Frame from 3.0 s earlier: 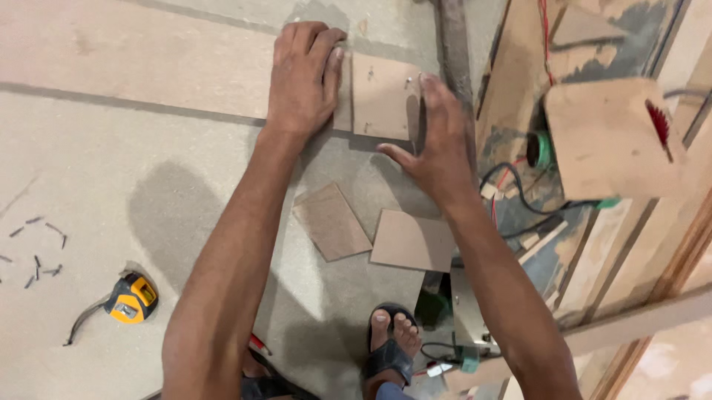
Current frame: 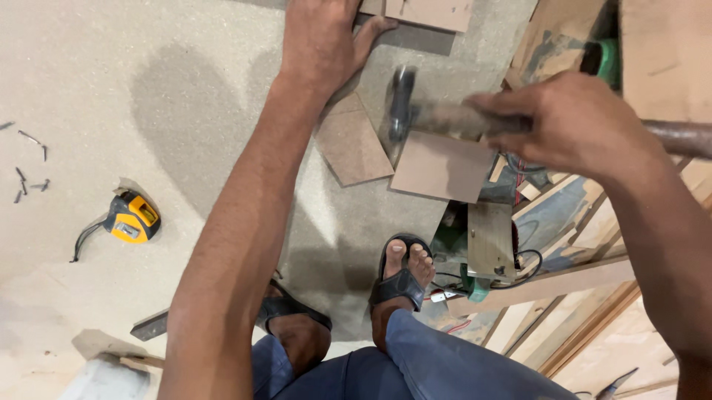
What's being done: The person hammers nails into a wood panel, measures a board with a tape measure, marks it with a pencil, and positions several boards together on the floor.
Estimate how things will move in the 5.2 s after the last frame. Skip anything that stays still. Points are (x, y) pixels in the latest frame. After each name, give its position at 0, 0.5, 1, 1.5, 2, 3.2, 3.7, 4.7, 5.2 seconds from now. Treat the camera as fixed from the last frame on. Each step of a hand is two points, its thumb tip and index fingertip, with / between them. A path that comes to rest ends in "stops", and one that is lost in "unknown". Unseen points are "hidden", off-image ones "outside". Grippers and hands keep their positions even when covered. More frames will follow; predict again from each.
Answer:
ball-peen hammer with wooden handle: (501, 119) (507, 116) (499, 129) (545, 22) (708, 7) (487, 90) outside (467, 13) outside
right hand: (489, 144)/(476, 97) (500, 142)/(492, 90) (488, 157)/(501, 121) (509, 141)/(532, 132) (539, 129)/(552, 121) (487, 156)/(506, 145) (504, 100)/(524, 87) (477, 96)/(495, 91) (476, 56)/(495, 45)

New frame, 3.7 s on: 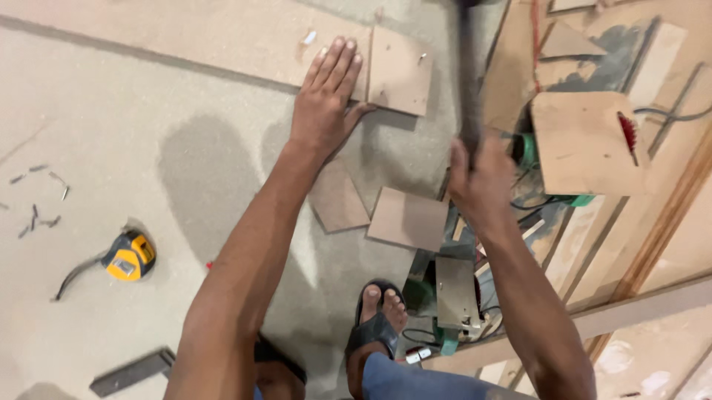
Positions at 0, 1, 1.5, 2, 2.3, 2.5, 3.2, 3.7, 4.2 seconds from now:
ball-peen hammer with wooden handle: (469, 72) (429, 96) (446, 81) (476, 83) (462, 99) (462, 99) (462, 99) (462, 99) (481, 102)
left hand: (370, 105)/(357, 51) (363, 105)/(353, 53) (362, 105)/(347, 55) (365, 114)/(346, 56) (354, 122)/(342, 70) (354, 123)/(345, 75) (353, 125)/(341, 75) (353, 138)/(334, 74) (392, 124)/(397, 93)
right hand: (459, 149)/(471, 142) (440, 147)/(452, 145) (437, 121)/(449, 115) (461, 85)/(494, 67) (416, 132)/(451, 103) (405, 114)/(446, 84) (408, 163)/(446, 123) unknown

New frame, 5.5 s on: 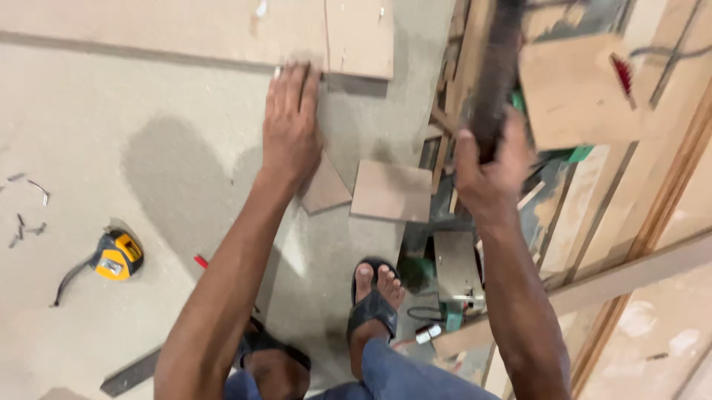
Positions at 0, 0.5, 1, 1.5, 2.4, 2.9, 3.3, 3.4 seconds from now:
ball-peen hammer with wooden handle: (498, 61) outside (589, 34) (450, 59) (418, 31) (465, 68) (519, 89) (388, 87)
left hand: (305, 110)/(317, 67) (308, 105)/(305, 62) (310, 101)/(302, 60) (308, 102)/(304, 63) (306, 98)/(303, 57) (310, 96)/(311, 53) stops
right hand: (470, 133)/(491, 114) (475, 80)/(497, 64) (478, 110)/(485, 99) (430, 111)/(447, 100) (420, 90)/(434, 77) (432, 130)/(436, 116) (485, 110)/(469, 108) (407, 130)/(422, 108)

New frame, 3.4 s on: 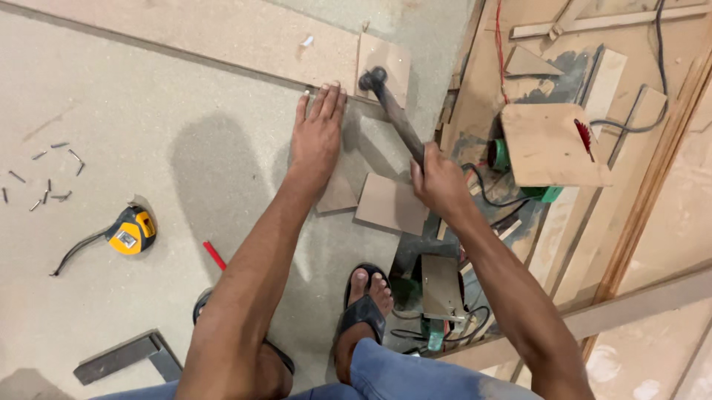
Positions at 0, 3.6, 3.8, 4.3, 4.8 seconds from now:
ball-peen hammer with wooden handle: (400, 124) hidden hidden (422, 91) (431, 90)
left hand: (333, 127)/(340, 92) (357, 104)/(359, 89) unknown

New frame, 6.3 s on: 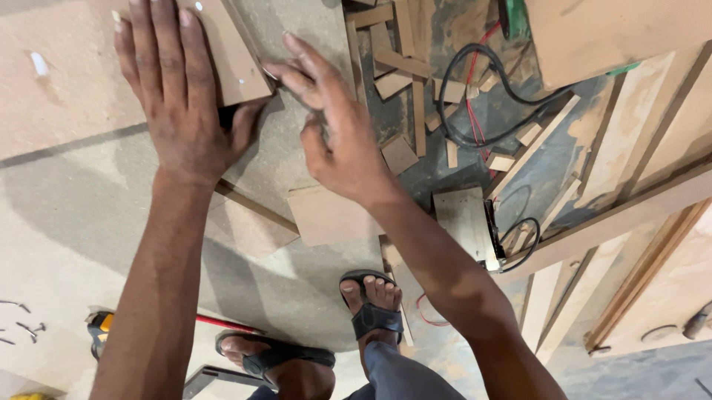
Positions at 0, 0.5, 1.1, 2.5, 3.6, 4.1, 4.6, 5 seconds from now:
small angled-cut wood offcut: (256, 222) (256, 222) (256, 222) (256, 222) (256, 222) (219, 188) (365, 122) (481, 70)
small rectangular wood offcut: (334, 214) (334, 214) (334, 214) (334, 214) (334, 214) (235, 203) (379, 134) (487, 89)
left hand: (264, 95)/(189, 19) (265, 97)/(191, 23) (259, 96)/(177, 20) (213, 69)/(161, 1) (121, 273)/(105, 211) (143, 225)/(148, 186) (158, 240)/(160, 201) (155, 268)/(198, 192)
right hand: (312, 111)/(300, 40) (284, 57)/outside (281, 61)/outside (307, 128)/(277, 55) (281, 296)/(266, 239) (229, 225)/(211, 171) (346, 177)/(375, 104) (441, 101)/(520, 45)

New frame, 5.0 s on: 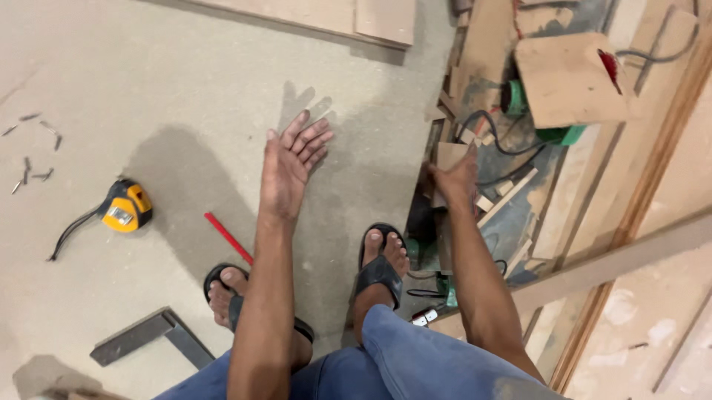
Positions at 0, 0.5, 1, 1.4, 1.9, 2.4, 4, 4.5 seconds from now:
small angled-cut wood offcut: (451, 162) (453, 151) (464, 142) (464, 142) hidden hidden hidden hidden
small rectangular wood offcut: (454, 173) (457, 159) (465, 146) (465, 146) hidden hidden hidden hidden
bunch of loose nails: (30, 153) (30, 153) (30, 153) (30, 153) (42, 117) (51, 97) (128, 230) (172, 274)
narrow tapered wood strip: outside outside outside outside outside outside outside (205, 395)
left hand: (270, 132)/(309, 113) (269, 126)/(326, 103) (263, 61)/(270, 31) outside (16, 156)/outside (1, 156)/outside (116, 358)/(103, 375) (288, 363)/(282, 380)
right hand: (430, 166)/(477, 143) (430, 144)/(486, 130) (263, 186)/(264, 123) (70, 165)/(34, 118) (44, 142)/outside (8, 111)/outside (104, 262)/(81, 262) (121, 296)/(95, 302)

